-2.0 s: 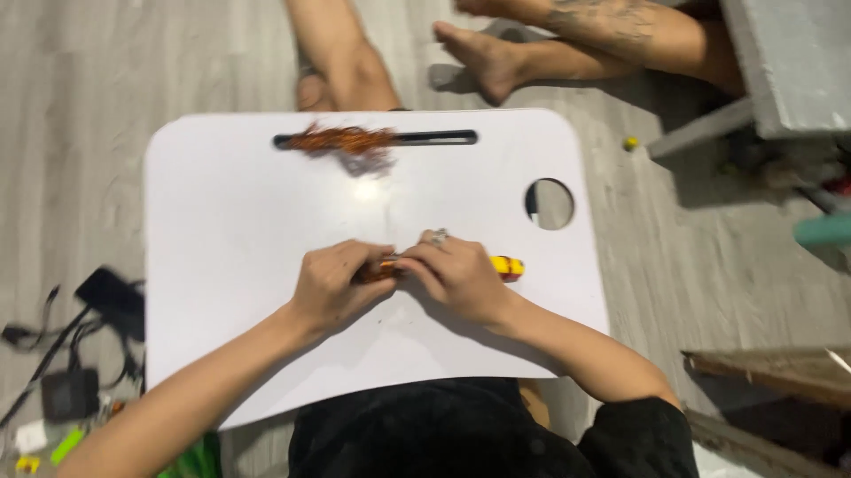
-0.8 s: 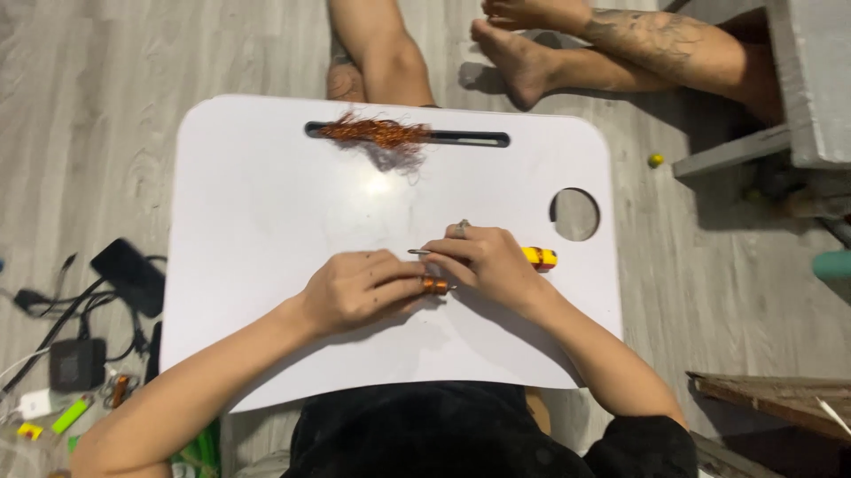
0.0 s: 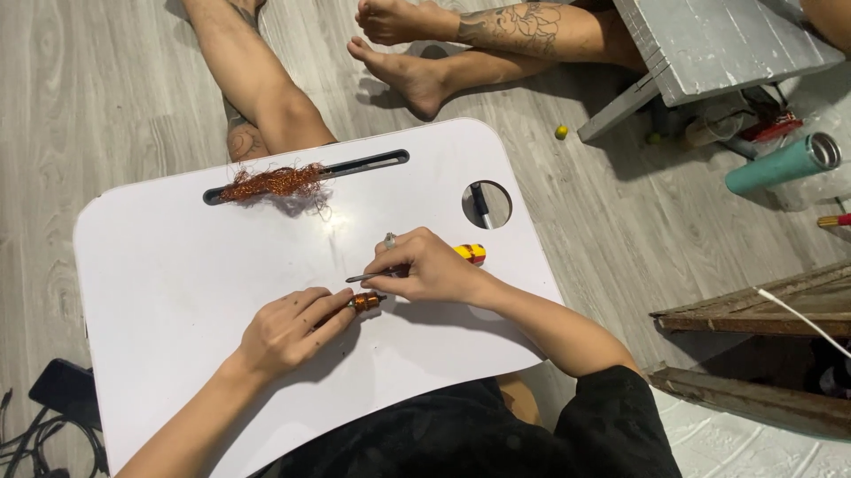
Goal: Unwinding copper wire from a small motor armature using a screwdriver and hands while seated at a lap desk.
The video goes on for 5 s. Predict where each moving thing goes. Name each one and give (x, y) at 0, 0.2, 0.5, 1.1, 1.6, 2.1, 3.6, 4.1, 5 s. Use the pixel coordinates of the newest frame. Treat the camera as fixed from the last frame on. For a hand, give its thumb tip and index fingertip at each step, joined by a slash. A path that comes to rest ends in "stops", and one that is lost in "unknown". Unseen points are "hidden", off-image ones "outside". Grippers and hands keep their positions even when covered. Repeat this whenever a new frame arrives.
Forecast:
copper-wound motor armature: (354, 304) (344, 301) (335, 293) (325, 287) (306, 282) (318, 303) (317, 294) (324, 299) (330, 306)
yellow and red screwdriver: (452, 256) (448, 269) (442, 276) (436, 276) (431, 278) (450, 270) (429, 284) (426, 278) (457, 287)
left hand: (350, 313)/(345, 312) (349, 303)/(346, 304) (347, 297)/(339, 291) (342, 293)/(327, 263) (323, 288)/(308, 265) (339, 308)/(329, 291) (335, 298)/(333, 277) (330, 303)/(344, 281) (339, 314)/(334, 290)
right hand: (371, 285)/(363, 284) (362, 296)/(356, 292) (357, 288)/(360, 284) (359, 296)/(341, 286) (358, 306)/(342, 302) (374, 289)/(373, 296) (353, 319)/(344, 318) (358, 321)/(341, 318) (364, 306)/(353, 281)

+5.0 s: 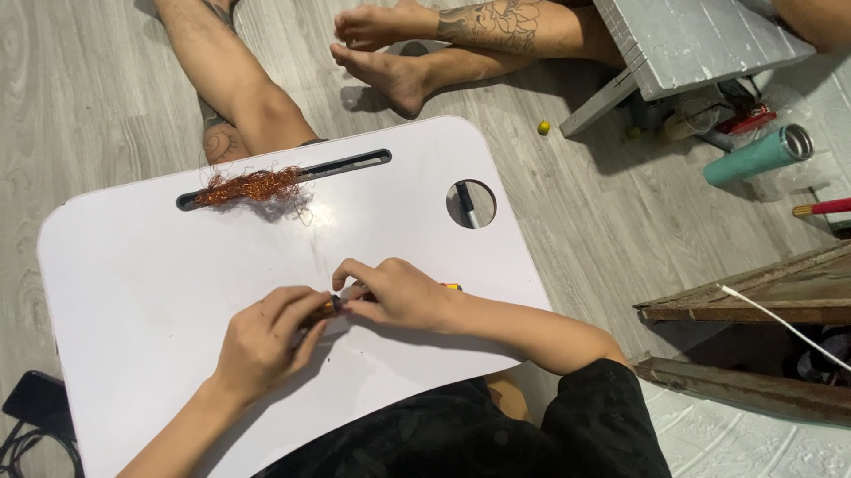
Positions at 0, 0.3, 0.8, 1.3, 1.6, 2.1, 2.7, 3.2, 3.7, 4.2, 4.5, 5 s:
copper-wound motor armature: (316, 311) (319, 323) (319, 321) (321, 312) (310, 304) (302, 298) (308, 296) (313, 296) (310, 294) (303, 298) (301, 294) (297, 292)
yellow and red screwdriver: (444, 288) (370, 295) (379, 298) (375, 298) (370, 297) (373, 309) (420, 273) (404, 246) stops
left hand: (326, 319)/(320, 294) (331, 321)/(338, 314) (335, 319)/(315, 313) (334, 329)/(327, 333) (320, 317)/(316, 321) (299, 318)/(297, 321) (304, 296)/(321, 298) (313, 302)/(329, 298) (306, 301)/(325, 295) (315, 318)/(325, 302) (311, 314)/(323, 299) (301, 308)/(320, 296)
right hand: (351, 310)/(339, 285) (347, 305)/(345, 300) (349, 300)/(347, 298) (347, 301)/(346, 298) (339, 308)/(336, 299) (346, 322)/(327, 312) (368, 306)/(331, 312) (374, 331)/(352, 357) (351, 293)/(341, 289) (351, 293)/(341, 295) (345, 298)/(344, 293) (560, 190)/(514, 289)

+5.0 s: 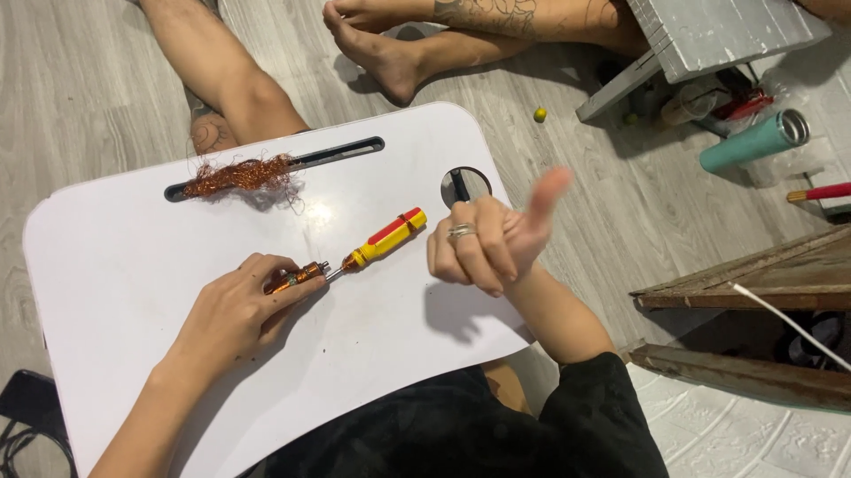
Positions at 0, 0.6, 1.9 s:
left hand: (299, 295)/(318, 283) (299, 296)/(319, 278) (287, 283)/(324, 253)
right hand: (563, 170)/(515, 273) (339, 277)/(335, 276) (341, 265)/(341, 265)

